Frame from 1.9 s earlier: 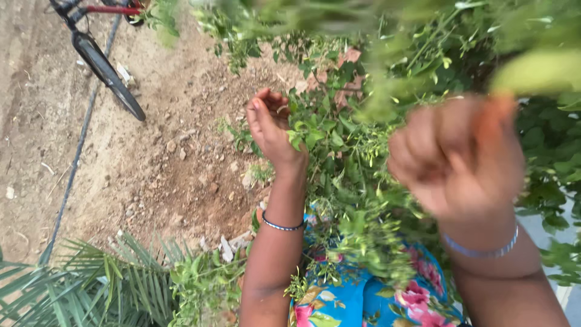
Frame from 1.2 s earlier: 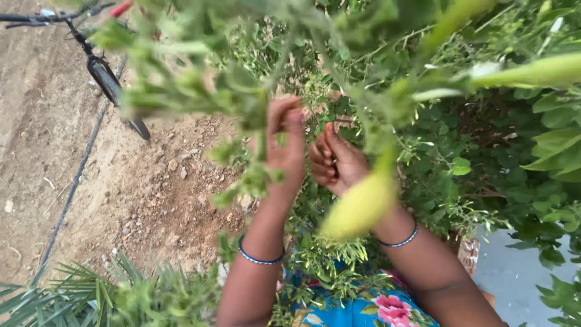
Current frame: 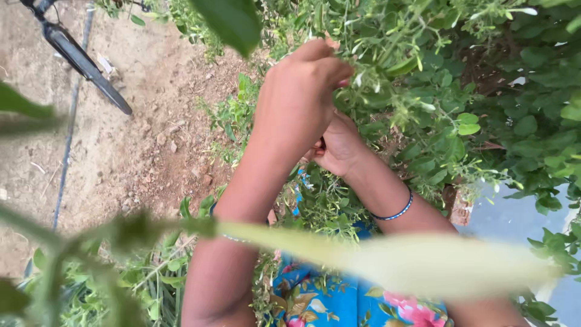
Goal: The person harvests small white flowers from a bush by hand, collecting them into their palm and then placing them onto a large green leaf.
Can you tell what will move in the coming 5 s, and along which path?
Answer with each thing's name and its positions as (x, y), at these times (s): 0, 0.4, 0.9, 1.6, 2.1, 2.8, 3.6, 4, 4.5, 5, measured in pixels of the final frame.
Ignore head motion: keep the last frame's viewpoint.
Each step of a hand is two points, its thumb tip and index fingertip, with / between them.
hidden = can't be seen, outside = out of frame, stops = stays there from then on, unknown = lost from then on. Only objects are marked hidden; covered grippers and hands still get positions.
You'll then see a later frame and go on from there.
left hand: (335, 76)/(350, 69) (310, 113)/(324, 102) (332, 55)/(336, 51) (319, 94)/(342, 88) (329, 74)/(332, 56) (327, 100)/(320, 88) (325, 121)/(326, 108) (389, 96)/(390, 86) (371, 115)/(356, 99) (316, 117)/(325, 100)
right hand: (305, 108)/(308, 114) (332, 72)/(310, 95) (306, 91)/(292, 91) (309, 86)/(283, 84) (304, 89)/(281, 84) (306, 89)/(286, 90) (305, 86)/(289, 96) (311, 82)/(295, 96) (312, 82)/(296, 103) (313, 76)/(300, 102)

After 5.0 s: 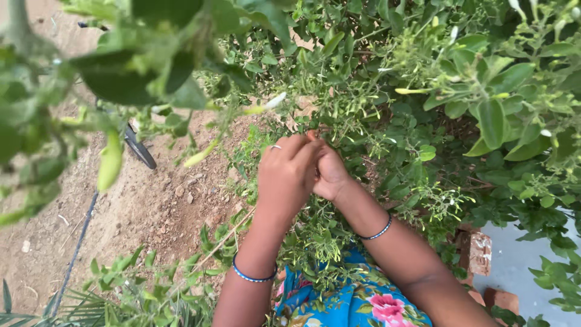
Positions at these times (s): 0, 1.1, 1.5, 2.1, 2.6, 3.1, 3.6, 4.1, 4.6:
left hand: (313, 156)/(319, 143) (346, 135)/(344, 124) (354, 133)/(348, 125) (327, 118)/(329, 121) (314, 129)/(311, 128) (303, 155)/(307, 148) (329, 118)/(323, 90) (309, 115)/(310, 108) (306, 124)/(304, 113)
right hand: (312, 128)/(302, 147) (306, 132)/(300, 148) (305, 128)/(300, 148) (301, 136)/(289, 137) (296, 130)/(288, 143) (300, 131)/(285, 144) (298, 139)/(274, 144) (300, 140)/(295, 154) (341, 107)/(326, 120)

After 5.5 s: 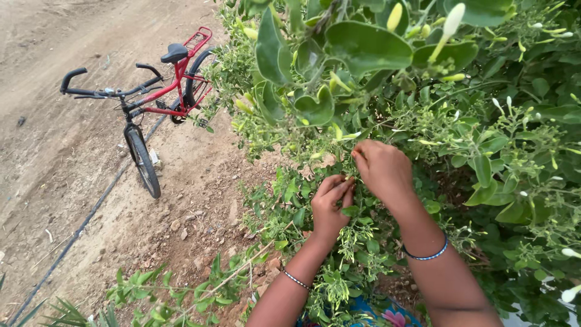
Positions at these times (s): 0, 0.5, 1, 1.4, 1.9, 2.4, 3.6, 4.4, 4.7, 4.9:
handful of small white flower buds: hidden (419, 177) (416, 182) (413, 185) (410, 190) hidden (478, 193) (436, 204) (440, 208) (439, 219)
left hand: (351, 188)/(352, 178) (350, 187)/(350, 179) (365, 195)/(351, 183) (363, 195)/(353, 181) (364, 194)/(354, 181) (369, 200)/(360, 186) (376, 203)/(366, 189) stops
right hand: (355, 154)/(358, 151) (428, 161)/(418, 162) (422, 150)/(409, 150) (413, 146)/(407, 143) (411, 171)/(402, 174) (447, 158)/(465, 154) (483, 167)/(490, 189) (453, 179)/(433, 178) (447, 180)/(439, 186) (454, 201)/(446, 210)

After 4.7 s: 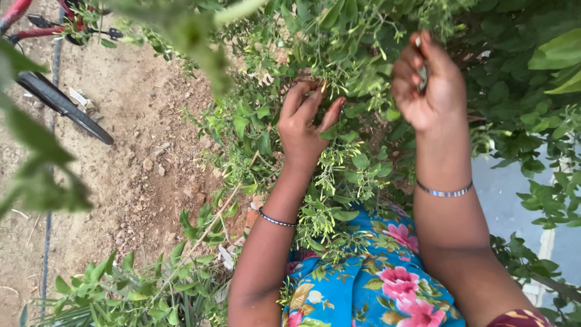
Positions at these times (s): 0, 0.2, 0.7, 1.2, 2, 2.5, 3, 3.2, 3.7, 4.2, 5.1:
handful of small white flower buds: (422, 80) (427, 99) (427, 92) hidden hidden (297, 81) (306, 93) (304, 96) (302, 87) (302, 91) (301, 91)
left hand: (340, 100)/(323, 89) (338, 100)/(320, 85) (336, 100)/(320, 89) (338, 99)/(324, 89) (331, 94)/(315, 90) (305, 104)/(281, 89) (278, 55)/(274, 59) (275, 48)/(280, 65) (287, 71)/(287, 66) (257, 65)/(257, 65) (260, 72)/(252, 65)
right hand: (430, 36)/(419, 48) (446, 67)/(436, 84) (446, 46)/(437, 76) (386, 59)/(386, 49) (395, 101)/(390, 99) (288, 56)/(281, 63) (300, 57)/(297, 74) (299, 63)/(297, 78) (295, 46)/(286, 60) (294, 52)/(293, 73) (294, 54)/(292, 75)

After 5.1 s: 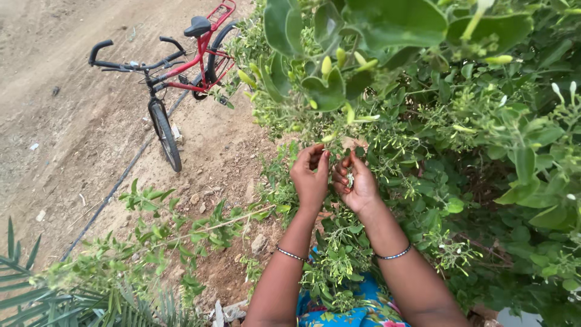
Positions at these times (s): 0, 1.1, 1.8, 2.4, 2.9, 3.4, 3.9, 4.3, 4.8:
handful of small white flower buds: (350, 179) (345, 183) (347, 182) (349, 181) (360, 169) (337, 178) (322, 184) (313, 188) (325, 176)
left hand: (325, 153)/(322, 147) (342, 140)/(340, 127) (330, 151)/(328, 147) (338, 169)/(340, 158) (337, 196)/(326, 194) (350, 241)/(342, 227) (308, 248)/(310, 238) (299, 113)/(292, 104) (297, 152)/(299, 148)
right hand: (354, 152)/(347, 165) (349, 154)/(339, 165) (350, 156)/(345, 169) (357, 157)/(343, 158) (359, 131)/(356, 156) (302, 128)/(303, 145) (313, 162)/(313, 175) (307, 168)/(309, 178) (316, 160)/(314, 163)

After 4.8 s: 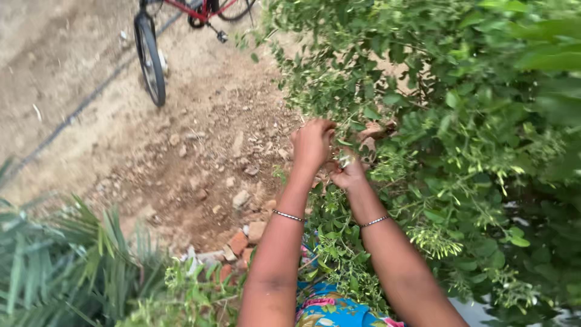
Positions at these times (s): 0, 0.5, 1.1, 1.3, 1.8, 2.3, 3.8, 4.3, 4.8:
left hand: (330, 132)/(333, 127) (329, 136)/(329, 127) (319, 132)/(317, 128) (327, 146)/(323, 140) (295, 132)/(300, 133) (327, 154)/(333, 167) (327, 149)/(331, 164) (333, 153)/(334, 165) (300, 141)/(305, 138)
right hand: (340, 142)/(336, 145) (351, 132)/(336, 135) (342, 132)/(337, 134) (342, 133)/(336, 134) (339, 134)/(337, 132) (336, 131)/(338, 132) (335, 133)/(335, 134) (334, 134)/(336, 134) (338, 136)/(339, 134)

